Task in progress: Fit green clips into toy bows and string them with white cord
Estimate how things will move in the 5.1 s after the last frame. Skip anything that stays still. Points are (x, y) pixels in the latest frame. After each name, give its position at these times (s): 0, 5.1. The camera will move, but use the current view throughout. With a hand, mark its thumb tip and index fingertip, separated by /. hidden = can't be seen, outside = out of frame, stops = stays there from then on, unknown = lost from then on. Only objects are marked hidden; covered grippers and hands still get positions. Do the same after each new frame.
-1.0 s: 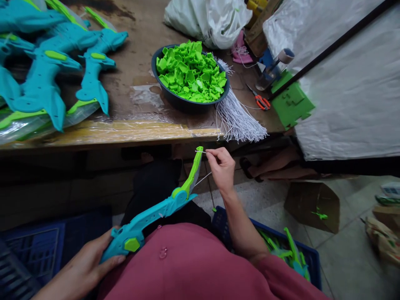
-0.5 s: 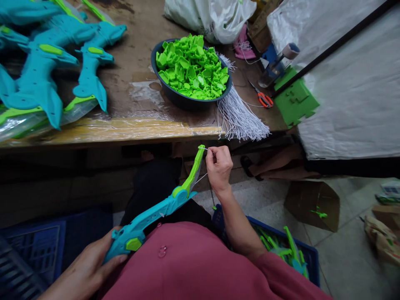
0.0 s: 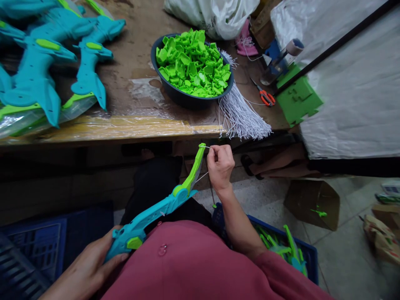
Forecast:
teal and green toy bow: (136, 232) (111, 241)
white cord: (204, 175) (80, 197)
left hand: (129, 250)/(132, 233) (5, 269)/outside

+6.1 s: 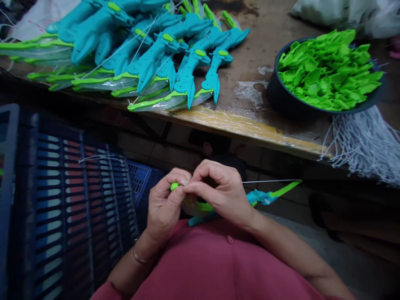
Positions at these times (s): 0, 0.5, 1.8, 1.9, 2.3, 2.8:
teal and green toy bow: (230, 207) (228, 205) (232, 204) (232, 205) (234, 203) (242, 206)
left hand: (184, 186)/(189, 189) (187, 180)/(187, 190) (183, 178)/(189, 189) (183, 179)/(189, 188) (185, 178)/(190, 189) (190, 181)/(193, 193)
right hand: (182, 187)/(194, 190) (193, 188)/(185, 191) (197, 186)/(196, 184) (192, 190)/(191, 182) (202, 188)/(201, 192) (222, 195)/(222, 203)

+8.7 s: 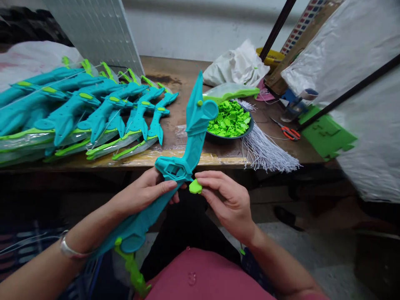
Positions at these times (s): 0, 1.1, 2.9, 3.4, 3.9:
teal and green toy bow: (176, 170) (173, 235) (212, 241) (194, 233) (177, 226)
small green clip: (195, 187) (178, 236) hidden hidden (178, 230)
left hand: (182, 182)/(179, 191) (174, 257)/(167, 260) unknown
right hand: (201, 189)/(195, 184) (182, 244)/(179, 236) (172, 255)/(179, 247) unknown

